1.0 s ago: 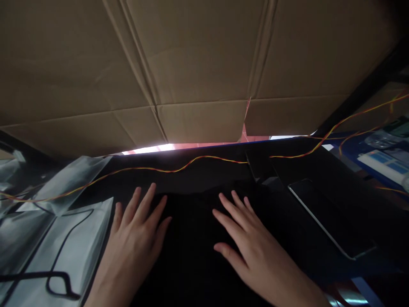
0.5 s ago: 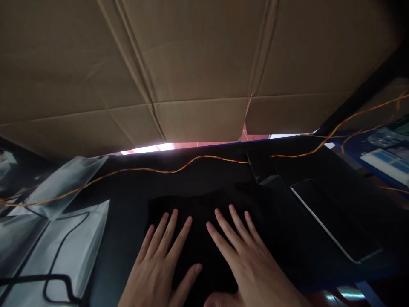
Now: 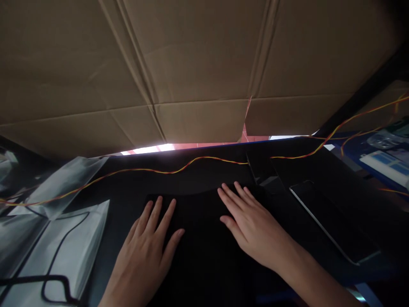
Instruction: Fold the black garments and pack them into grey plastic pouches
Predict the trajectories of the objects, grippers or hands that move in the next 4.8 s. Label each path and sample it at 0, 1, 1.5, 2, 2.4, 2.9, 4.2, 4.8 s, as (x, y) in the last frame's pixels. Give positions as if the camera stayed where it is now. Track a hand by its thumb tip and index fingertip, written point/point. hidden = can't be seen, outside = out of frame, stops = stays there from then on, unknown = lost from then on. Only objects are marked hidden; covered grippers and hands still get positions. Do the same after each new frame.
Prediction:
black garment: (201, 243) (203, 246) (204, 248) (198, 252) (196, 255) (211, 251) (203, 247) (211, 251)
left hand: (178, 233)/(172, 202) (139, 233)/(153, 224) unknown
right hand: (222, 217)/(218, 190) (267, 201)/(255, 205) (240, 275)/(231, 271) (238, 233)/(228, 223) (234, 253)/(205, 243) (255, 239)/(243, 216) (227, 250)/(215, 223) (252, 224)/(257, 225)

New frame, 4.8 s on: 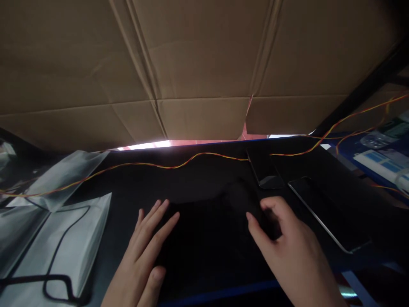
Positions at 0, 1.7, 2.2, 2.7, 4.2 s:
black garment: (214, 239) (208, 219) (206, 241) (192, 237) (262, 255)
translucent grey zip pouch: (69, 247) (69, 247) (69, 247) hidden (154, 247)
left hand: (163, 259)/(177, 218) (199, 241)/(206, 209) (139, 234)/(134, 201) unknown
right hand: (253, 213)/(258, 214) (184, 264)/(193, 210) (239, 232)/(226, 207) (206, 258)/(193, 238) (261, 265)/(248, 232)

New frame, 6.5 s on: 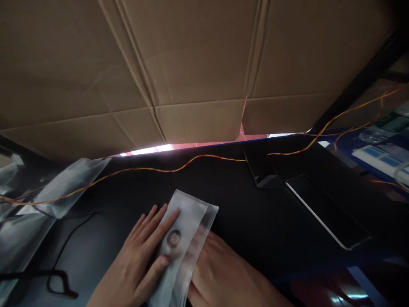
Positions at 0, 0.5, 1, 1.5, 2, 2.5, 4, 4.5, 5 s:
translucent grey zip pouch: (179, 243) (181, 242) (190, 247) (195, 247) (197, 252) (204, 250) (207, 242) (170, 217) (91, 248)
left hand: (170, 256)/(176, 216) (182, 283)/(173, 215) outside/(188, 226) (206, 288)/(195, 219) (201, 288)/(191, 220) (204, 305)/(198, 221) outside/(199, 268) (163, 230)/(168, 207) unknown
right hand: (173, 274)/(155, 260) (180, 269)/(163, 253) (188, 270)/(168, 246) (231, 251)/(216, 221) (226, 240)/(215, 212) (215, 231)/(206, 204) (240, 227)/(233, 223) (241, 226)/(230, 217) (241, 226)/(230, 219)

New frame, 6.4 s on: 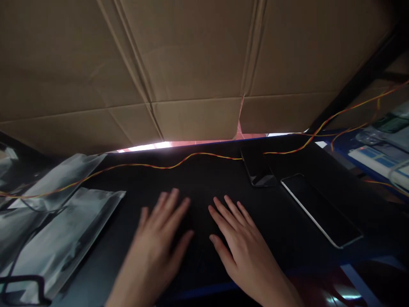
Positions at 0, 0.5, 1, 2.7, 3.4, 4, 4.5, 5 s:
black garment: hidden hidden hidden hidden (199, 228) (207, 220) (209, 224) (210, 235)
translucent grey zip pouch: (67, 239) hidden hidden (193, 257) (157, 248) (78, 240) stops
right hand: (213, 234)/(206, 207) (213, 234)/(206, 208) (217, 234)/(207, 211) (242, 264)/(229, 267) (225, 227)/(202, 219) (208, 237)/(202, 214) (231, 208)/(229, 192) (239, 209)/(233, 210)

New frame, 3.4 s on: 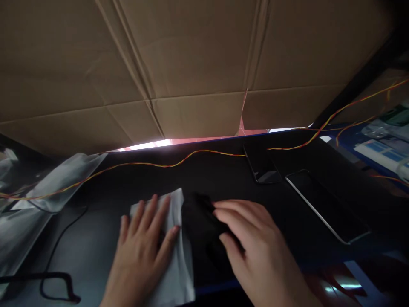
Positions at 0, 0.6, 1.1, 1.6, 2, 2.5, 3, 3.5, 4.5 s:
black garment: (208, 229) (214, 220) (216, 224) (218, 235) (225, 237) (212, 242) (204, 236) stops
translucent grey zip pouch: (165, 249) (82, 243) stops
left hand: (169, 227)/(167, 199) (145, 251)/(163, 227) (203, 253)/(216, 219) (199, 262)/(207, 221) (174, 259)/(189, 224) (164, 237)/(169, 226) (177, 245)/(184, 218) (187, 230)/(185, 196) (185, 216)/(184, 188)
right hand: (233, 226)/(210, 219) (216, 236)/(208, 213) (238, 207)/(235, 191) (245, 207)/(240, 208) (279, 212)/(271, 191) (244, 183)/(240, 189) (229, 262)/(217, 218) (215, 217)/(217, 186) (219, 207)/(221, 179)

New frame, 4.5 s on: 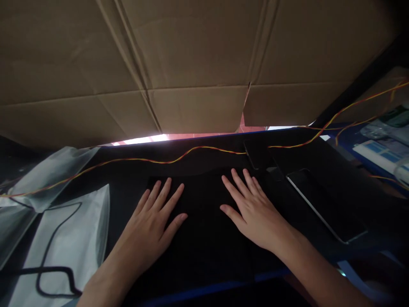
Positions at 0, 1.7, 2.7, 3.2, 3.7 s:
black garment: (203, 232) (206, 243) (220, 231) (222, 232) (200, 226)
right hand: (219, 205)/(222, 176) (239, 221)/(233, 209) (274, 213)/(287, 195) (270, 215)/(268, 205) (218, 239)/(206, 215)

